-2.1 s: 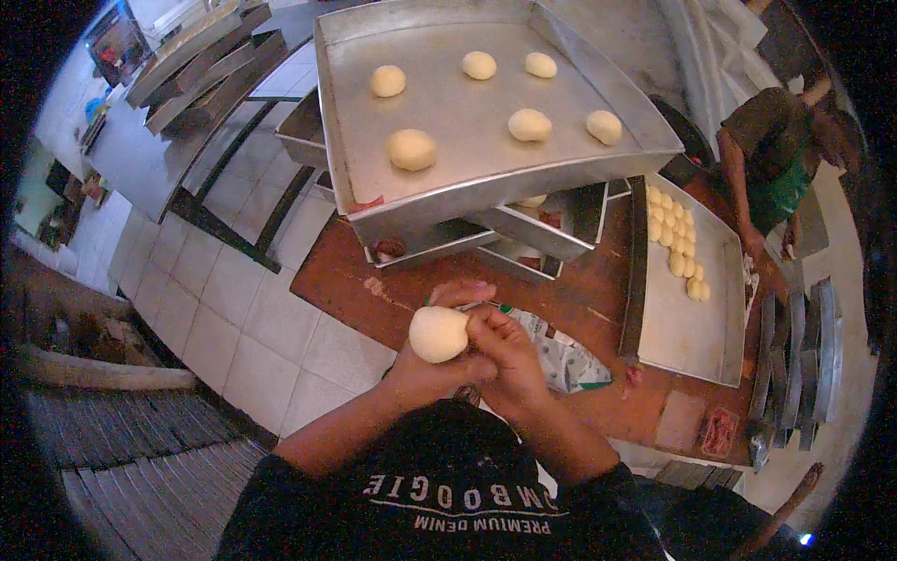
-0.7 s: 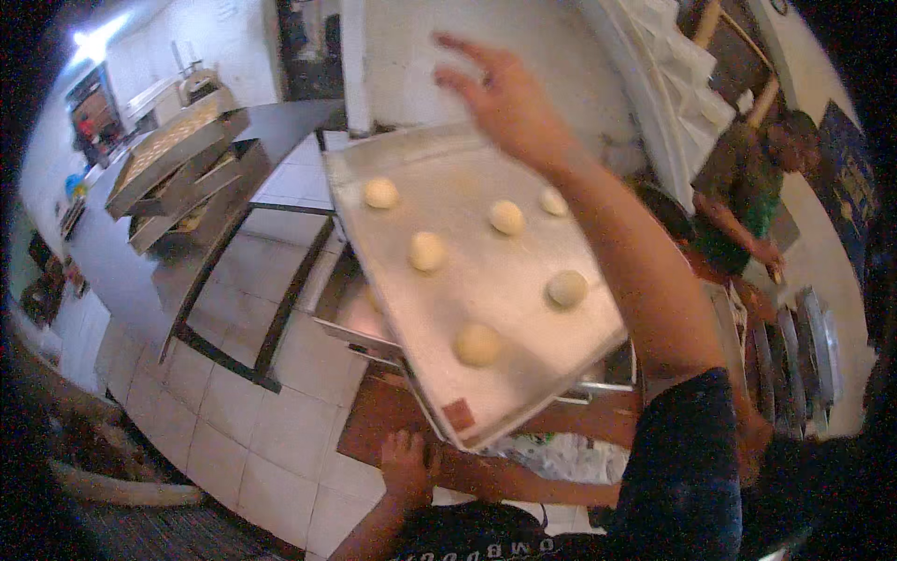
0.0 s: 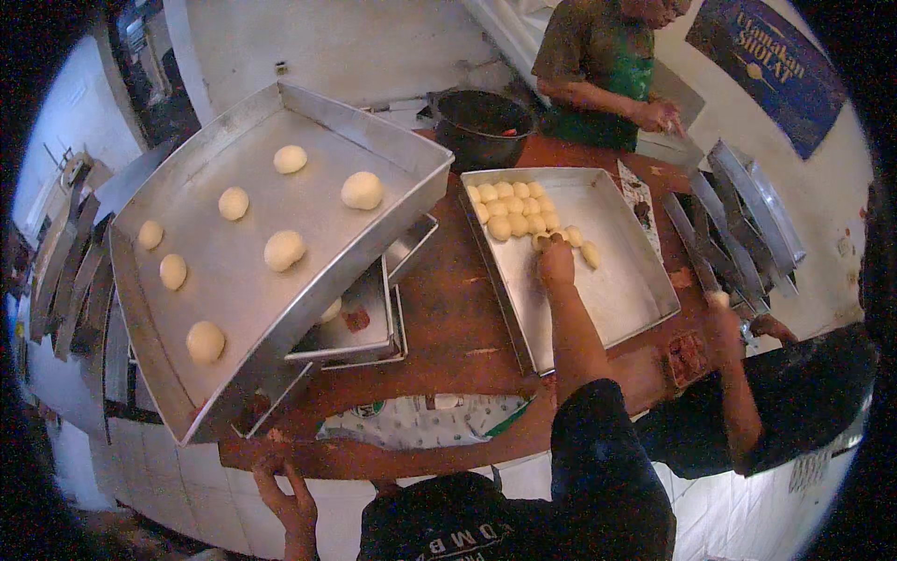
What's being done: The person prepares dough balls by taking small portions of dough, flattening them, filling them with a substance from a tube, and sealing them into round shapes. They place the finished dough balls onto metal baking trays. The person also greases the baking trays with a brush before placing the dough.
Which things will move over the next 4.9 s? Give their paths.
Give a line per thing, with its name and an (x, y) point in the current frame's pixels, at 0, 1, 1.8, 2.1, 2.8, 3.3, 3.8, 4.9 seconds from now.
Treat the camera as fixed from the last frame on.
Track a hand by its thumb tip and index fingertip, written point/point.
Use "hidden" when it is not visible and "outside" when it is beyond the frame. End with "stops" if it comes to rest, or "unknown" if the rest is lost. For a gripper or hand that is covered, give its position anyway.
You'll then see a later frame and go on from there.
round dough ball: (547, 241) (265, 484) (358, 472) (293, 448) (312, 425) (322, 461) (351, 459) (349, 466)
green and white piping bag: (425, 421) (425, 421) (425, 421) (387, 433) (390, 412) (452, 410) stops
left hand: (288, 467)/(277, 455) (257, 475)/(257, 466) (328, 471)/(344, 464) (298, 460)/(290, 442) (315, 448)/(299, 420) (331, 486)/(300, 446) (330, 458)/(343, 445) (315, 447)/(353, 446)
right hand: (539, 248)/(542, 239) (468, 436)/(454, 391) (373, 477)/(363, 454) (384, 446)/(372, 409) (385, 433)/(374, 397) (332, 477)/(307, 448) (355, 469)/(343, 455) (357, 477)/(339, 456)

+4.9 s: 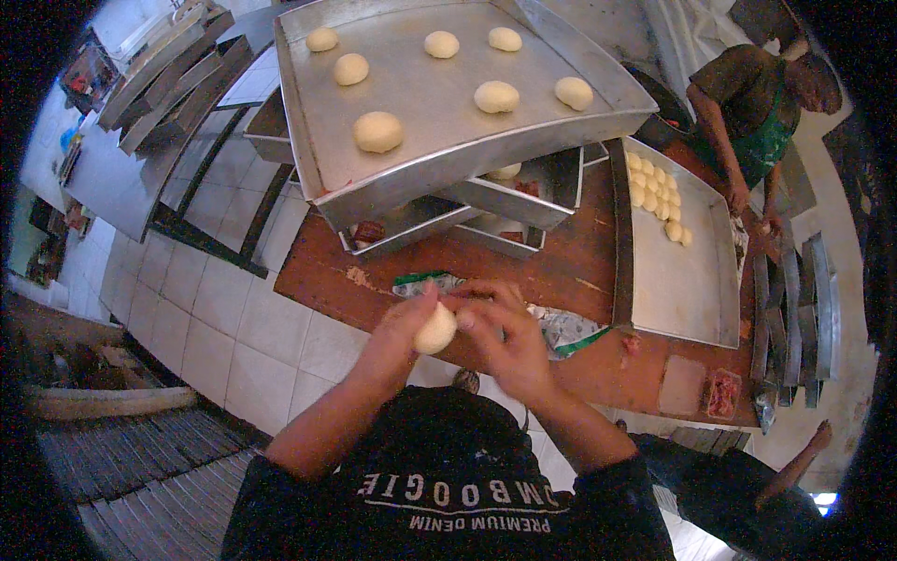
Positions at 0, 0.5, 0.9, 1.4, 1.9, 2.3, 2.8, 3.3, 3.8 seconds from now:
round dough ball: (435, 328) (433, 326) (420, 321) outside (391, 24) stops
round dough ball: hidden hidden hidden hidden hidden hidden (676, 179) (439, 336) (382, 333)
left hand: (422, 288)/(454, 307) (436, 324)/(469, 276) (444, 319)/(425, 296) (389, 300)/(374, 291) (386, 302)/(372, 283) (354, 302)/(343, 281) (397, 326)/(388, 311) (438, 343)/(441, 327) (391, 339)/(383, 323)
right hand: (455, 336)/(450, 305) (456, 333)/(455, 326) (436, 340)/(416, 303) outside outside (676, 175)/(680, 175) (680, 183)/(684, 171) (489, 323)/(488, 294) (432, 369)/(429, 338)

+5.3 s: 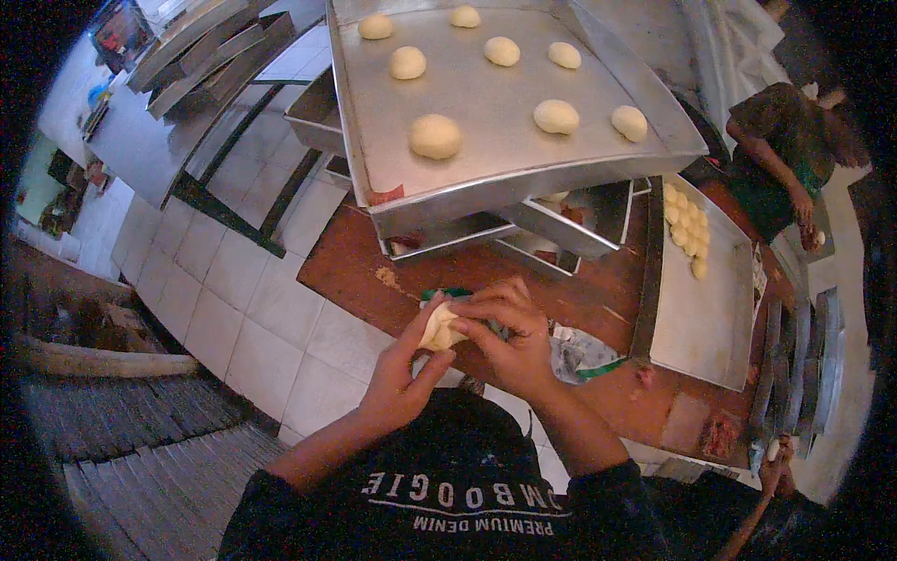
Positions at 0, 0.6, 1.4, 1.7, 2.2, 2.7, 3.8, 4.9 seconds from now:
round dough ball: (443, 328) (485, 344) (476, 366) (449, 382) (410, 338) (411, 331) outside hidden
left hand: (444, 353)/(436, 300) (477, 330)/(485, 329) (473, 329)/(485, 343) (467, 328)/(487, 328) (475, 358)/(465, 313) (429, 331)/(420, 312) (390, 291)/(391, 269) outside/(409, 555)
right hand: (455, 340)/(458, 305) (486, 345)/(487, 321) (489, 341)/(481, 324) (468, 383)/(464, 375) (452, 346)/(446, 332) (415, 374)/(397, 310) outside unknown

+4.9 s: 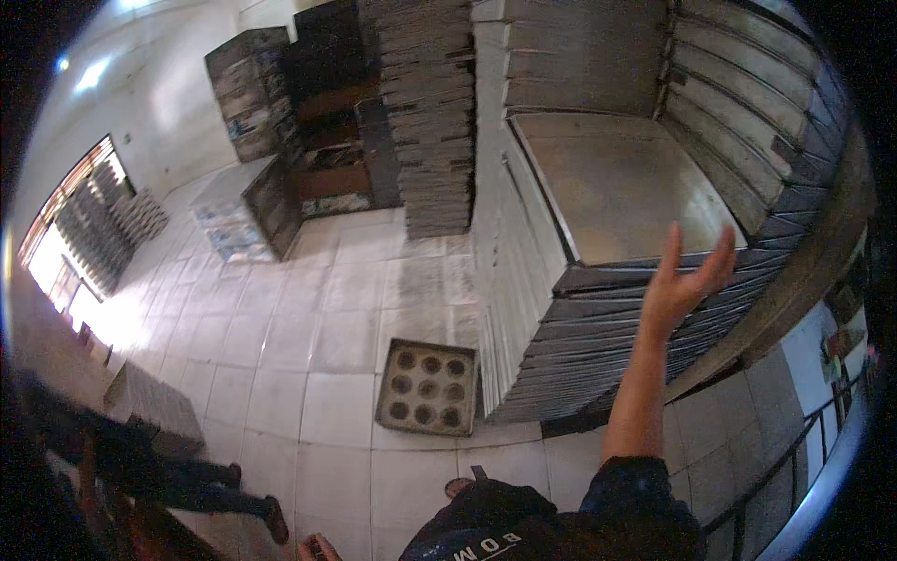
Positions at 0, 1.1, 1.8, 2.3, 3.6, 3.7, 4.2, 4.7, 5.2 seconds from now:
metal baking tray: (619, 189) (624, 186) (670, 90) (364, 11) hidden hidden hidden hidden hidden
left hand: (321, 539)/(316, 537) (646, 278)/(644, 252) (620, 154)/(614, 156) (233, 118)/(241, 125) unknown
right hand: (673, 227)/(729, 228) (682, 252)/(705, 253) (687, 270)/(690, 271) (694, 209)/(696, 193) unknown

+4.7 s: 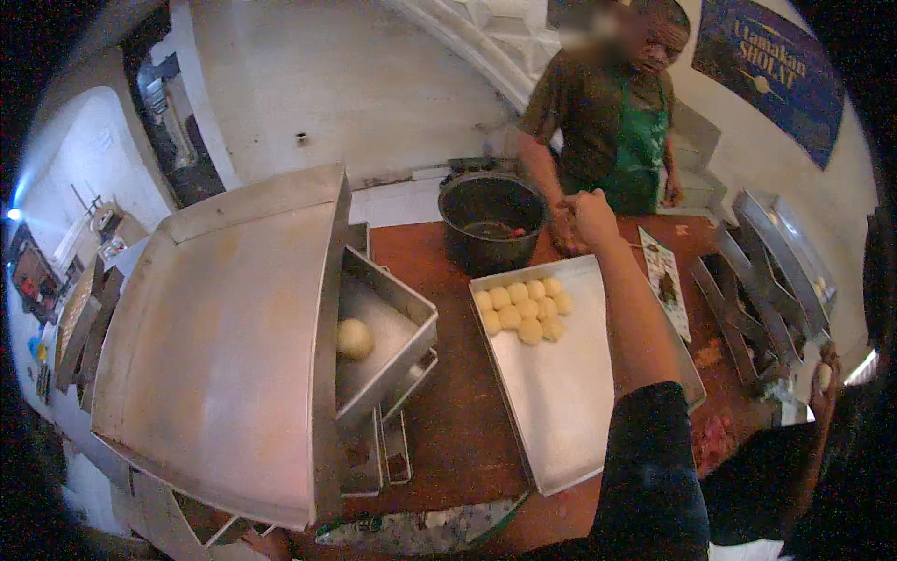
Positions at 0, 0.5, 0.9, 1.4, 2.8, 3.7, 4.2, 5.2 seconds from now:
metal baking tray: (231, 351) (231, 351) (231, 351) (231, 351) (201, 361) (221, 352) stops
red-handled pastry brush: (510, 231) (491, 231) (485, 147) (268, 258) (114, 389) (500, 192) (468, 223) (465, 230)
left hand: (271, 526)/(255, 523) (293, 516)/(280, 514) (255, 508)/(242, 505) (146, 448)/(126, 427) (169, 470)/(151, 456) (135, 491)/(111, 479) (175, 539)/(151, 533) outside/(354, 544)
right hand: (574, 215)/(567, 205) (500, 240)/(487, 237) (513, 127)/(507, 125) (287, 268)/(289, 263) (130, 377)/(130, 379) (513, 193)/(511, 183) (486, 232)/(475, 231) outside

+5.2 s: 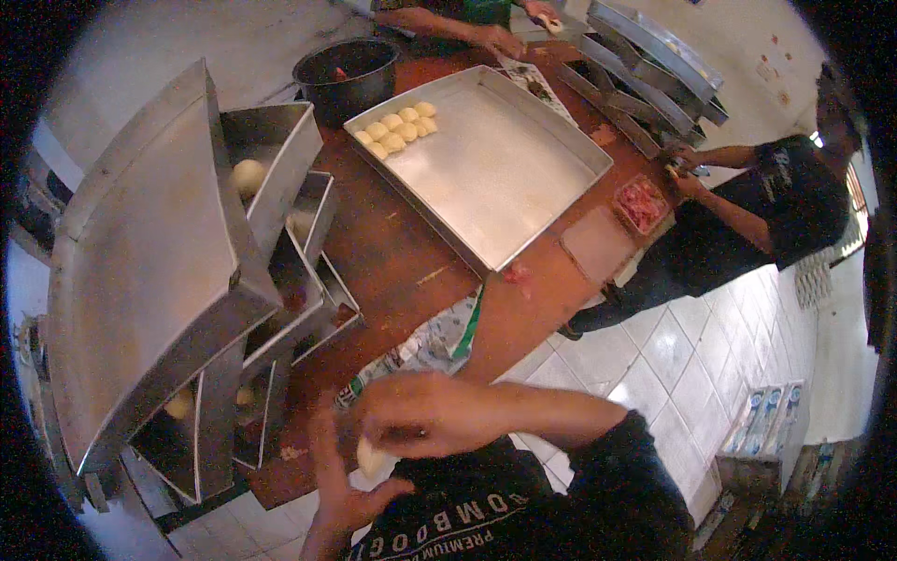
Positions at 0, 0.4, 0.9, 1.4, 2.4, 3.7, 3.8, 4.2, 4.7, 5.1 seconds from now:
round dough ball: (373, 453) (325, 483) (343, 468) (336, 466) (367, 471) (319, 476) (319, 477) (327, 457) (344, 459) (350, 448)
small red meat slice: (517, 275) (517, 275) (524, 270) (506, 187) hidden hidden hidden hidden hidden hidden
left hand: (370, 448)/(341, 414) (328, 481)/(321, 460) (342, 462)/(342, 451) (334, 461)/(341, 449) (350, 472)/(358, 455) (354, 497)/(303, 459) (351, 486)/(291, 464) (301, 441)/(322, 425) (307, 430)/(340, 420) (316, 431)/(345, 414)
right hand: (390, 455)/(362, 433) (525, 294)/(537, 287) (531, 264)/(532, 257) (527, 184)/(529, 168) (360, 451)/(353, 434) (344, 487)/(288, 455) (334, 475)/(296, 457) (361, 456)/(334, 461) (371, 458)/(343, 458) (360, 440)/(348, 426)

